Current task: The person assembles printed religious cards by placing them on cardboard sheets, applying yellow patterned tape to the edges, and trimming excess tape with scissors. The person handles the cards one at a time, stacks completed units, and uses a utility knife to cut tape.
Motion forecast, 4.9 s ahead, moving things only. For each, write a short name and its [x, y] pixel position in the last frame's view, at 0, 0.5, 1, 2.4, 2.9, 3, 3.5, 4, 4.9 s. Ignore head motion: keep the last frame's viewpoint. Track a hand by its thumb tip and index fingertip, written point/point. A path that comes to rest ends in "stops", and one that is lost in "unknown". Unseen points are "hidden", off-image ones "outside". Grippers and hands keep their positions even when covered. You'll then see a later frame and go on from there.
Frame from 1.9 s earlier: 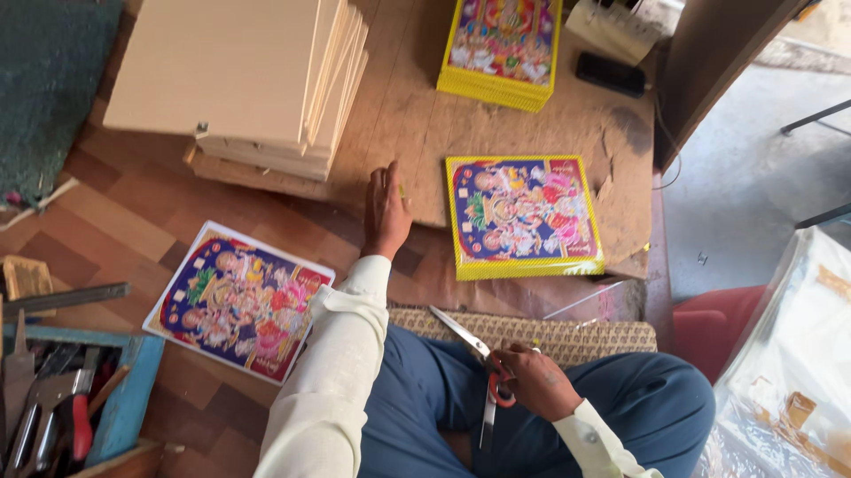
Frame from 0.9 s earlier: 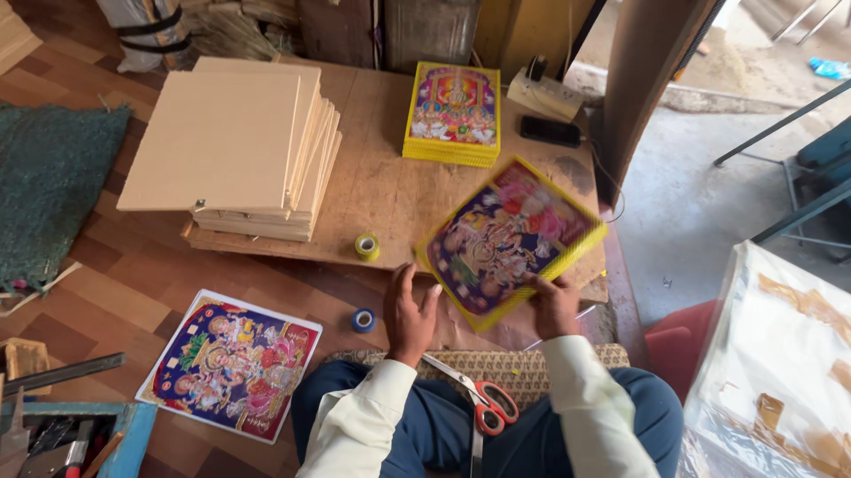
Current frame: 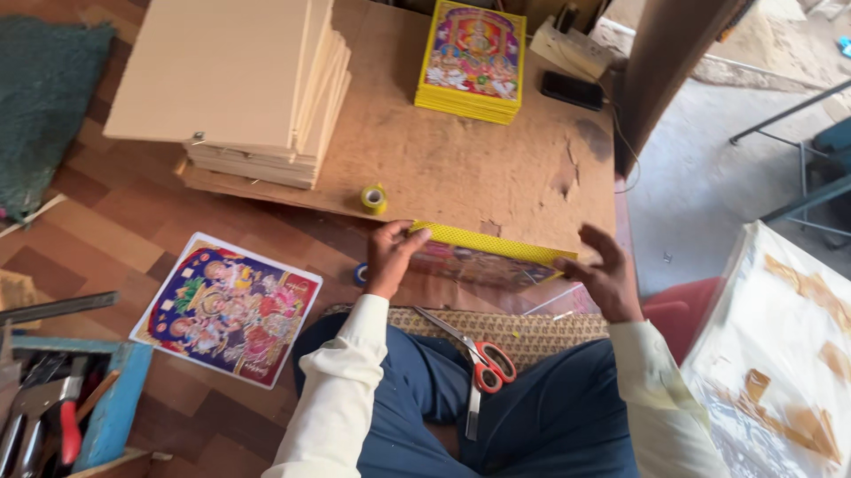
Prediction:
yellow-edged deity picture board: [489, 258] [488, 259] [486, 260] [488, 258] [495, 261] [495, 260] [516, 260] [495, 264] [493, 261]
left hand: [426, 232]/[425, 227] [423, 230]/[424, 235] [425, 227]/[422, 237] [443, 242]/[446, 230] [472, 257]/[485, 246] [472, 255]/[485, 245] [478, 254]/[489, 231] [471, 256]/[478, 251] [425, 232]/[419, 220]
right hand: [554, 263]/[576, 230] [565, 255]/[557, 260] [564, 252]/[561, 260] [487, 242]/[494, 245] [502, 255]/[501, 240] [497, 265]/[497, 243] [551, 267]/[581, 226] [491, 267]/[492, 249] [547, 261]/[559, 247]

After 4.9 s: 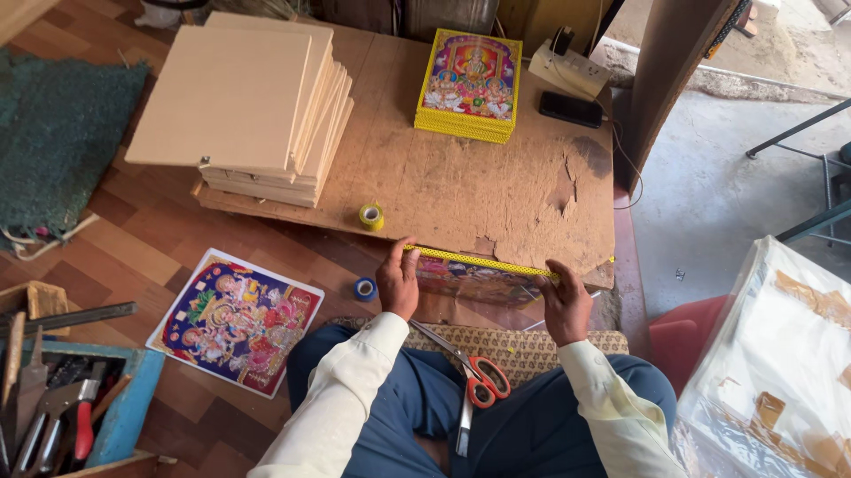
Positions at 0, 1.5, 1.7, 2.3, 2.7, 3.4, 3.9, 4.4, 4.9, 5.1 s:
yellow-edged deity picture board: [479, 276] [475, 274] [475, 268] [476, 214] [480, 97] [471, 70] stops
plain brown cardboard sheet: [223, 96] [223, 96] [223, 96] [223, 96] [223, 96] [223, 96] [223, 96] [235, 93] [311, 117] [443, 217]
left hand: [416, 248]/[411, 237] [392, 203]/[395, 209] [385, 195]/[388, 198] [421, 206]/[424, 190] [435, 125]/[434, 113] [433, 109]/[422, 85] [391, 220]/[379, 213] [271, 145]/[270, 154] [315, 194]/[303, 183] [398, 245]/[397, 232]
right hand: [539, 278]/[552, 264] [552, 278]/[546, 279] [565, 276]/[548, 275] [546, 255]/[528, 245] [526, 130]/[528, 120] [495, 122]/[504, 108] [479, 291]/[479, 275] [484, 301]/[489, 289] [510, 276]/[560, 239] [514, 280]/[549, 247]

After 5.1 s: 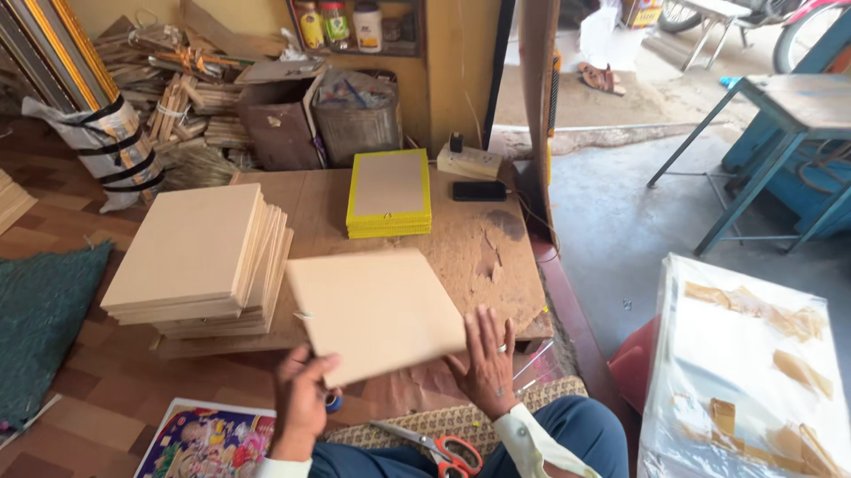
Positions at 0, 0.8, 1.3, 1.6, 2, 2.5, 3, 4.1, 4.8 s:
plain brown cardboard sheet: [375, 315] [423, 319] [410, 324] [401, 329] [413, 324] [420, 317] stops
blue and red deity print: [210, 445] [210, 445] [210, 445] [210, 445] [210, 445] [210, 445] [212, 459] [199, 462] [358, 289]
left hand: [331, 352]/[331, 341] [383, 368]/[388, 366] [380, 371]/[380, 376] [362, 380]/[351, 381] [371, 375]/[354, 367] [241, 474]/[207, 465] outside outside [298, 255]/[292, 259]
right hand: [451, 355]/[468, 318] [464, 343]/[472, 339] [455, 370]/[466, 349] [564, 443]/[578, 431] outside [521, 379]/[528, 375] [519, 385]/[527, 381] [498, 393]/[506, 389] [494, 389]/[499, 385]

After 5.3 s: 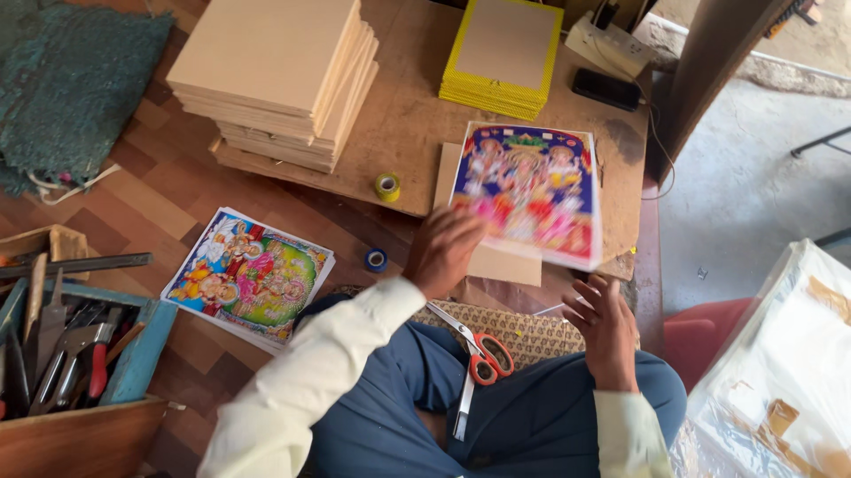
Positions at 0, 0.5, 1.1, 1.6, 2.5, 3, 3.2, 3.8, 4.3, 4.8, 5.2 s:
blue and red deity print: [525, 193] [491, 215] [487, 214] [487, 214] [486, 215] [485, 216] [484, 216] [487, 213] [484, 213] [477, 207] [538, 191]
left hand: [470, 230]/[482, 220] [441, 276]/[440, 255] [439, 271]/[439, 246] [438, 274]/[436, 254] [441, 276]/[435, 241] [440, 277]/[433, 241] [442, 274]/[434, 243] [451, 268]/[441, 247] [438, 253]/[429, 246] [439, 193]/[437, 203] [522, 168]/[517, 168]
right hand: [601, 287]/[588, 279] [531, 270]/[537, 259] [516, 288]/[530, 264] [514, 287]/[531, 264] [512, 288]/[534, 267] [512, 286]/[532, 267] [513, 287]/[533, 269] [529, 271]/[536, 272] [497, 302]/[525, 267] [476, 307]/[499, 267] [542, 256]/[553, 266]

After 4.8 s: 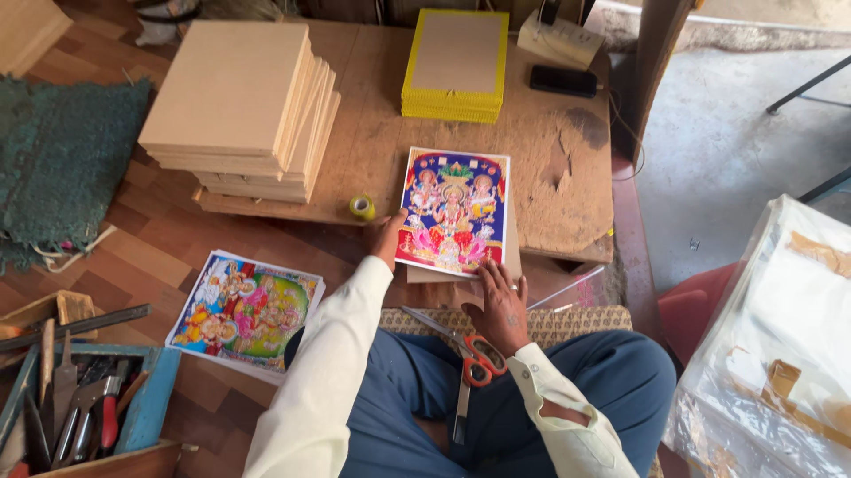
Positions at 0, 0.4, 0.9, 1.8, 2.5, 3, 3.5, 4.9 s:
blue and red deity print: [453, 212] [508, 188] [602, 165] [480, 197] [462, 215] [463, 216] [464, 216] [445, 220]
left hand: [411, 205]/[411, 215] [478, 170]/[475, 170] [552, 172]/[545, 177] [432, 183]/[432, 189] [431, 286]/[424, 241] [431, 281]/[427, 255] [431, 283]/[423, 257] [399, 273]/[382, 255]
right hand: [466, 310]/[483, 267] [518, 251]/[530, 259] [593, 265]/[605, 274] [519, 261]/[516, 261] [515, 268]/[531, 248] [509, 284]/[515, 258] [508, 282]/[513, 260] outside

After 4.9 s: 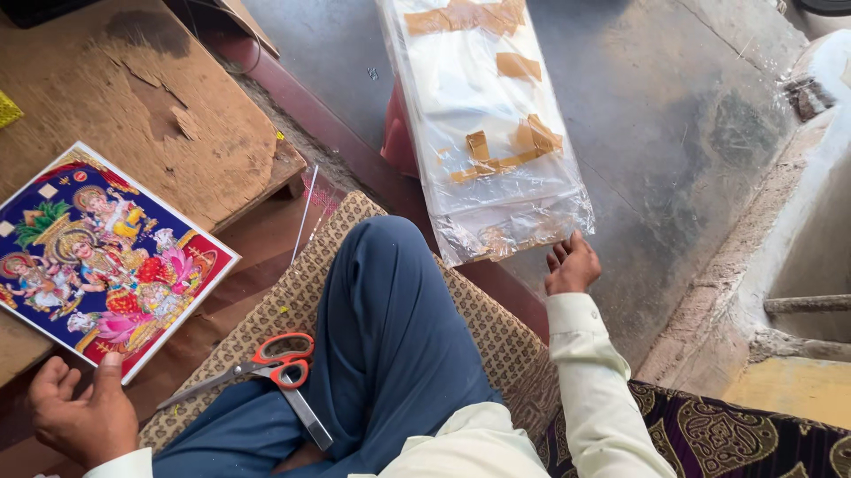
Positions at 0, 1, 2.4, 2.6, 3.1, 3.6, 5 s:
clear plastic sheet: hidden hidden hidden [483, 130] [496, 156] [511, 217] [96, 249]
left hand: [118, 362]/[69, 371] [112, 350]/[77, 359] [106, 360]/[69, 360] [105, 363]/[69, 366] [109, 356]/[77, 359] [105, 354]/[77, 355] [102, 328]/[62, 322]
right hand: [579, 234]/[573, 236] [513, 181]/[502, 170] [459, 112]/[476, 96] [454, 154]/[466, 138] [479, 207]/[480, 197] [539, 254]/[532, 258] [179, 299]/[152, 298]

